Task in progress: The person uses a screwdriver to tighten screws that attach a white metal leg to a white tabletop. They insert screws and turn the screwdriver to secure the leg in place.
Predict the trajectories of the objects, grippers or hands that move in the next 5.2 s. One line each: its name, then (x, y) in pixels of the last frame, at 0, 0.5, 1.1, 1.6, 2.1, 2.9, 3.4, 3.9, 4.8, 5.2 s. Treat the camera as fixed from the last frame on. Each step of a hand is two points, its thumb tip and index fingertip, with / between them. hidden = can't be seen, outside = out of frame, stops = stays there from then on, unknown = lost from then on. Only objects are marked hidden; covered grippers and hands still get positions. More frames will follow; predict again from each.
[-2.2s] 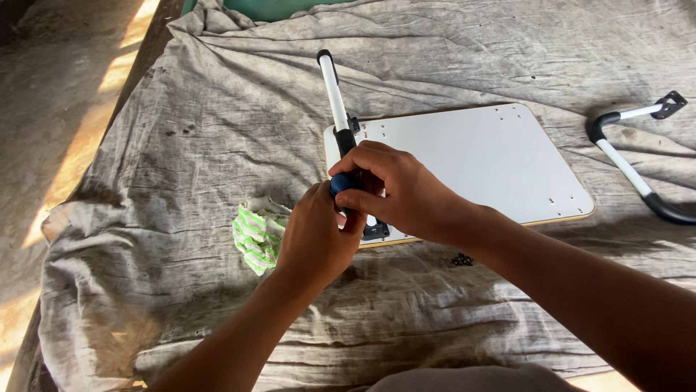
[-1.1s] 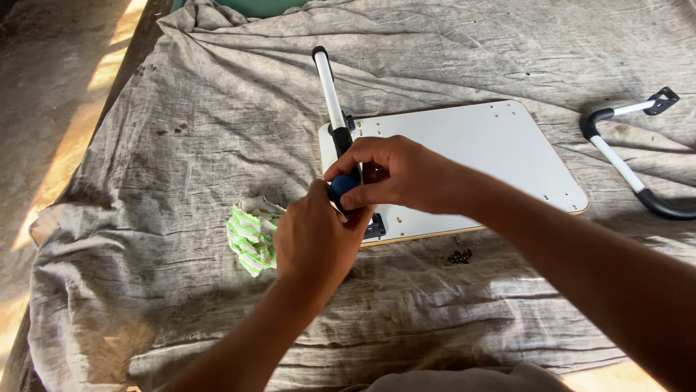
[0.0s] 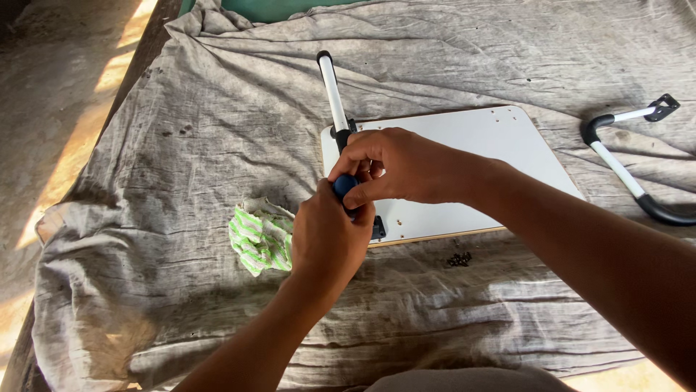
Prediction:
left hand: (365, 201)/(341, 209) (367, 207)/(349, 191) (374, 195)/(348, 200) (373, 198)/(340, 207) (375, 199)/(349, 213) (364, 207)/(352, 202) (379, 197)/(342, 203) (378, 198)/(352, 188) (374, 191)/(348, 199) (373, 200)/(351, 197)
right hand: (344, 206)/(334, 183) (336, 203)/(350, 182) (348, 198)/(341, 180) (350, 201)/(345, 182) (354, 205)/(339, 184) (343, 205)/(345, 183) (361, 198)/(331, 182) (356, 194)/(345, 177) (352, 198)/(364, 180) (345, 200)/(365, 180)

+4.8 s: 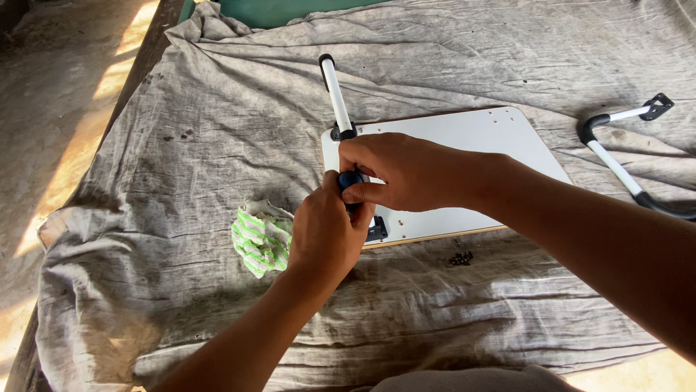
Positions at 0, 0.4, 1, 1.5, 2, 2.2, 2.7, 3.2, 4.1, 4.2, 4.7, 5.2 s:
blue and black screwdriver: (350, 189) (350, 190) (351, 191) (340, 185) (324, 189) (331, 196) (353, 194) (352, 220) (348, 219) (349, 218) (358, 235) (357, 225)
left hand: (371, 194)/(344, 202) (370, 203)/(347, 200) (374, 200)/(351, 198) (363, 186)/(337, 195) (335, 164)/(315, 188) (343, 169)/(324, 192) (332, 169)/(336, 188) (321, 209)/(328, 221) (314, 208)/(324, 220) (317, 207)/(323, 219) (338, 232)/(346, 253) (329, 216)/(338, 233)
right hand: (348, 201)/(360, 183) (342, 203)/(361, 182) (347, 199)/(366, 186) (460, 244)/(464, 244) (474, 257)/(477, 255) (467, 244)/(475, 243) (446, 214)/(443, 212) (448, 203)/(439, 203) (443, 204)/(436, 207) (443, 205)/(438, 207) (448, 199)/(442, 201) (443, 203)/(436, 205)

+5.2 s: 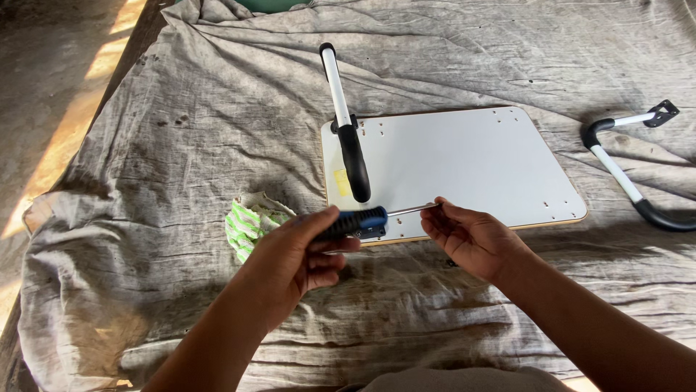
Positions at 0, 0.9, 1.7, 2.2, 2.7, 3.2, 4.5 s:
blue and black screwdriver: (359, 221) (254, 230) (269, 196) (272, 196) (278, 202) (276, 202) (325, 156)
white metal table leg with black corners: (343, 110) (343, 110) (343, 110) (343, 110) (343, 110) (324, 118) (351, 117)
small dark screw: (438, 204) (347, 238) (342, 204) (325, 202) (333, 208) (330, 207) hidden
left hand: (331, 211)/(339, 228) (227, 207)/(234, 221) (250, 177)/(257, 190) (257, 176)/(262, 186) (264, 182)/(269, 195) (261, 183)/(268, 197) (339, 158)/(328, 162)
right hand: (446, 202)/(438, 203) (354, 241)/(353, 245) (334, 224)/(328, 216) (368, 231)/(358, 237) (346, 73)/(324, 106) (347, 80)/(339, 100) (354, 87)/(344, 105)

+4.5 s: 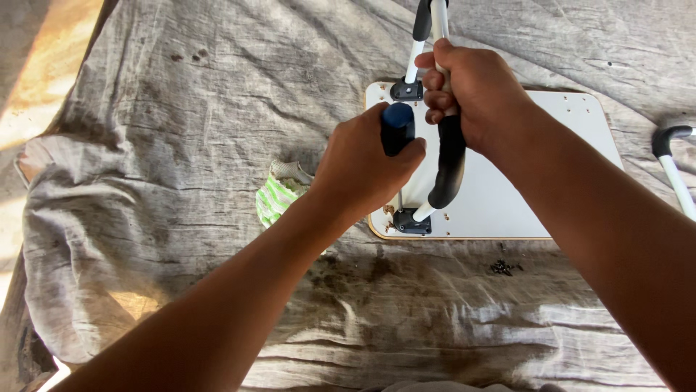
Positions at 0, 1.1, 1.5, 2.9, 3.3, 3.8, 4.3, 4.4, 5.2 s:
blue and black screwdriver: (398, 136) (427, 154) (423, 160) (424, 154) (431, 156) (426, 154) (427, 154) (432, 153) (425, 148)
white metal table leg with black corners: (446, 93) (553, 89) stops
left hand: (420, 145)/(398, 144) (439, 174)/(417, 160) (430, 174)/(411, 173) (451, 165)/(415, 129) (455, 161)/(431, 144) (443, 163)/(423, 151) (447, 155)/(425, 142) (460, 153)/(432, 114) (454, 163)/(425, 149)
right hand: (443, 44)/(422, 64) (462, 103)/(443, 66) (447, 157)/(425, 132) (429, 152)/(443, 129) (443, 149)/(434, 126) (441, 150)/(430, 124) (446, 140)/(431, 124) (438, 138)/(441, 120) (420, 156)/(445, 127)

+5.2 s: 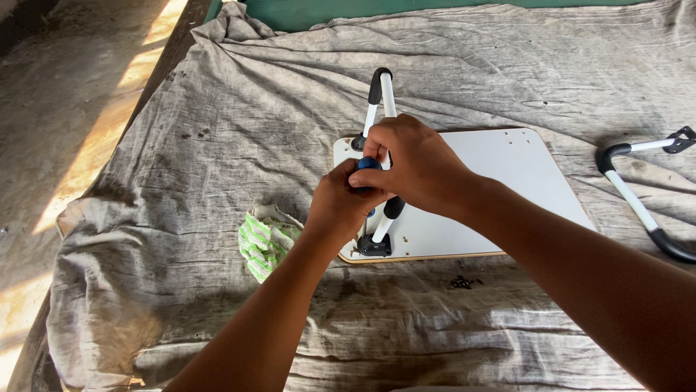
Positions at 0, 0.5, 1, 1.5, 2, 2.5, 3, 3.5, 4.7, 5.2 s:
left hand: (396, 190)/(377, 183) (388, 177)/(370, 168) (391, 176)/(364, 162) (399, 187)/(367, 163) (393, 182)/(358, 162) (389, 186)/(368, 182) (392, 184)/(381, 173) (395, 184)/(373, 174) (388, 187)/(362, 178) (387, 191)/(361, 178)
right hand: (357, 184)/(378, 162) (349, 180)/(371, 156) (363, 176)/(380, 155) (362, 172)/(376, 153) (361, 176)/(365, 156) (379, 176)/(367, 165) (354, 179)/(363, 148) (362, 182)/(388, 163) (375, 177)/(364, 164) (362, 180)/(369, 157)

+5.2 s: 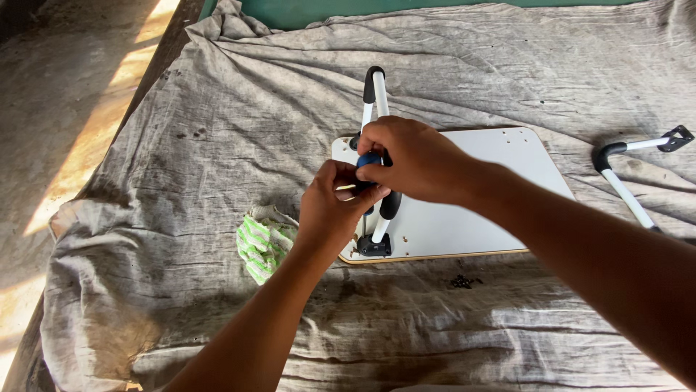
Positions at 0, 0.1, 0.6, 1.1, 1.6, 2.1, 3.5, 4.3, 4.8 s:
right hand: (362, 179)/(368, 157) (374, 187)/(356, 157) (373, 181)/(371, 164) (369, 181)/(347, 155) (372, 188)/(364, 165) (373, 187)/(368, 169) (374, 183)/(371, 168) (372, 184)/(373, 174) (356, 180)/(381, 159)

